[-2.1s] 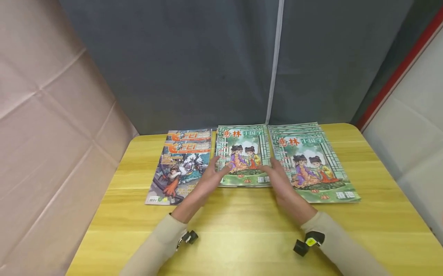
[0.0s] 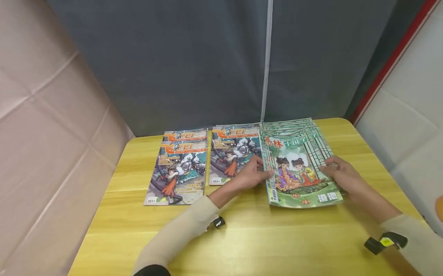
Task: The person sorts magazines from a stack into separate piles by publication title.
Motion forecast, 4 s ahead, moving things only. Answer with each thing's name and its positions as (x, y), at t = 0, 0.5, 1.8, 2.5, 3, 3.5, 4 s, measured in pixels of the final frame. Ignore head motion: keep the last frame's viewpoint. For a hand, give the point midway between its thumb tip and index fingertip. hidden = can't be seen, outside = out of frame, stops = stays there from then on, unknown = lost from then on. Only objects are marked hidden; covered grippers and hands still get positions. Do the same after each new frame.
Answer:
green magazine with two girls on the cover: (298, 168) (315, 168) stops
left hand: (269, 170) (285, 172) (281, 176) (266, 161) (223, 147) (215, 152) (211, 147)
right hand: (322, 166) (338, 162) (337, 169) (327, 148) (287, 152) (262, 155) (262, 154)

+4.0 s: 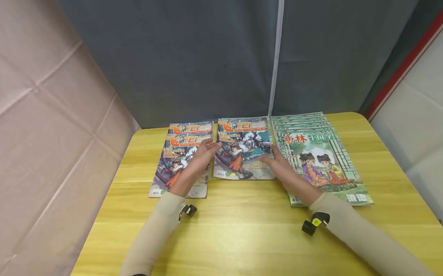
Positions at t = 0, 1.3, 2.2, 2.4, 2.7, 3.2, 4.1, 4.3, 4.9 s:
comic magazine with orange title: (244, 149) (246, 143) (213, 160) (201, 164) (183, 172) (178, 179) stops
left hand: (216, 141) (221, 144) (189, 157) (176, 161) (161, 169) (152, 175) (154, 176) (154, 176) (154, 181)
right hand: (268, 150) (273, 148) (239, 159) (227, 164) (211, 170) (204, 173) (197, 184) stops

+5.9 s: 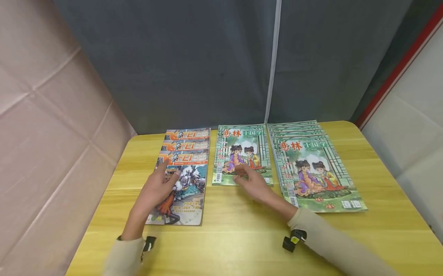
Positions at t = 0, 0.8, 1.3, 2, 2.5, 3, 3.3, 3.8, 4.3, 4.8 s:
green magazine with two girls on the cover: (243, 154) (242, 154) (242, 154) (243, 155) (239, 151) (275, 164) (297, 170) (324, 183) stops
left hand: (172, 165) (219, 155) (214, 152) (218, 153) (210, 154) (242, 171) (268, 179) (295, 192) (293, 196) (288, 194)
right hand: (233, 172) (264, 157) (265, 158) (265, 160) (267, 161) (303, 159) (325, 163) (346, 173) stops

